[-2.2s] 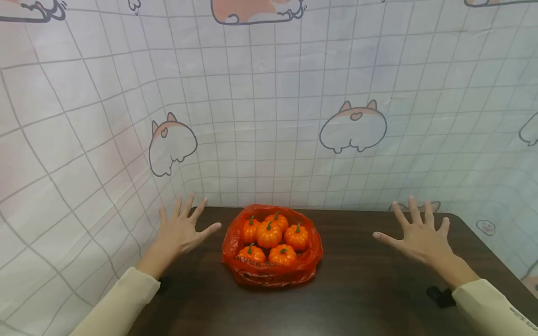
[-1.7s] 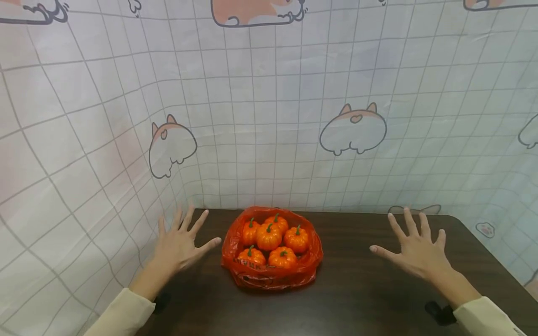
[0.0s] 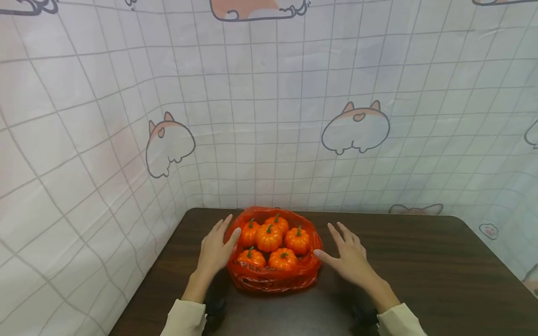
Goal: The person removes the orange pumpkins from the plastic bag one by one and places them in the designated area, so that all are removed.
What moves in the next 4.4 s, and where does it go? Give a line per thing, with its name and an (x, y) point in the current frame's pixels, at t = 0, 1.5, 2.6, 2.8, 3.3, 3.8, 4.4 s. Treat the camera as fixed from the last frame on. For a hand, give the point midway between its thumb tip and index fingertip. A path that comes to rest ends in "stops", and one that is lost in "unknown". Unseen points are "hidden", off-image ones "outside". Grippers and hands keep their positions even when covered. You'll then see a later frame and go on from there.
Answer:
small orange pumpkin: (268, 238) (268, 238) (269, 236) (270, 237) (273, 233) (280, 229) (296, 224)
left hand: (237, 219) (234, 228) (235, 232) stops
right hand: (320, 233) (275, 221) (271, 231) (271, 231) (274, 227) (281, 224) (295, 220)

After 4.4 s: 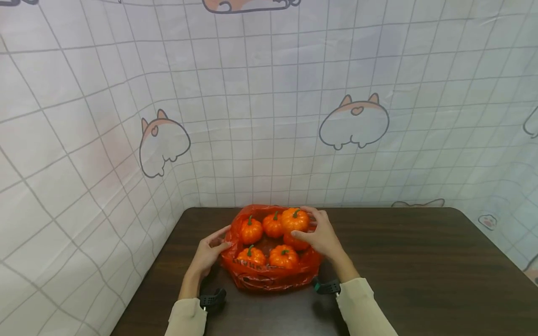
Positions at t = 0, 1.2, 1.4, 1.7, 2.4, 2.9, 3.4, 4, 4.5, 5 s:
small orange pumpkin: (295, 221) (323, 211) (326, 212) (329, 213) (334, 219) (335, 224) stops
right hand: (294, 218) (323, 207) (325, 207) (328, 209) (333, 214) (333, 220) stops

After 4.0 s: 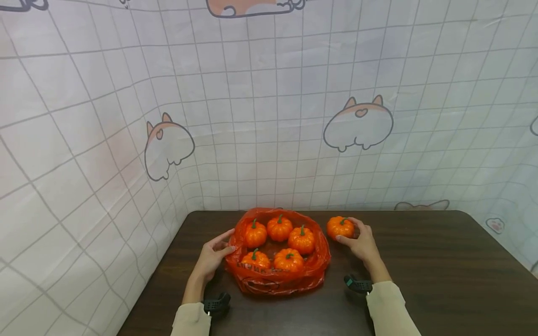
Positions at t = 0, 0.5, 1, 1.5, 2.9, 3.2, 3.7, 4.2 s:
right hand: (339, 225) (338, 224) (339, 224) (338, 224) (345, 209) (329, 210) (300, 227) (293, 244)

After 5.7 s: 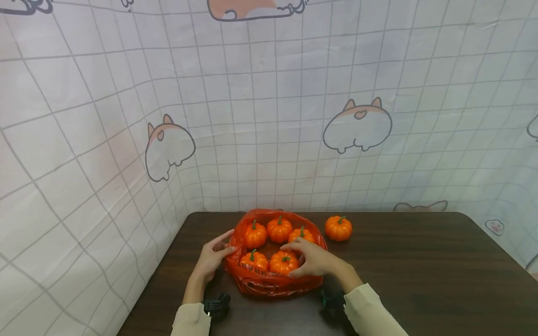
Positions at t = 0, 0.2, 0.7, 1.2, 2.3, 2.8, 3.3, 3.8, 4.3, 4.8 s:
small orange pumpkin: (283, 263) (284, 263) (285, 258) (295, 243) (306, 233) (310, 230) (313, 230) (316, 230) (323, 229) (330, 226)
right hand: (284, 258) (284, 258) (285, 253) (295, 238) (307, 229) (311, 226) (313, 226) (315, 226) (322, 225) (328, 222)

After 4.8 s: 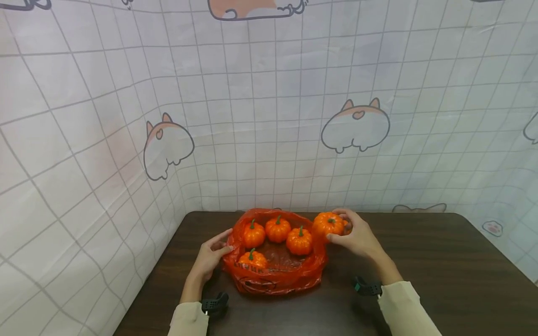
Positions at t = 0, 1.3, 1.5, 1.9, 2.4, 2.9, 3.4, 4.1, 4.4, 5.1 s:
small orange pumpkin: (328, 226) (355, 219) (358, 219) (364, 220) (367, 225) (369, 229) (368, 231) (365, 230) stops
right hand: (326, 222) (352, 214) (355, 214) (359, 216) (363, 220) stops

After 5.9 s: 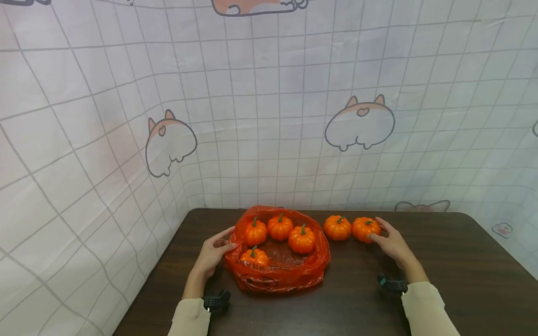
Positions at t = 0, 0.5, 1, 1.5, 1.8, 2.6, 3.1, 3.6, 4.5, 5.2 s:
small orange pumpkin: (255, 259) (255, 259) (255, 259) (255, 259) (255, 259) (255, 259) (255, 257) (254, 259) (261, 252) (269, 245)
right hand: (367, 223) (369, 215) (343, 206) (301, 222) (281, 235) (262, 241) (260, 247) (259, 249) (262, 244) (271, 234)

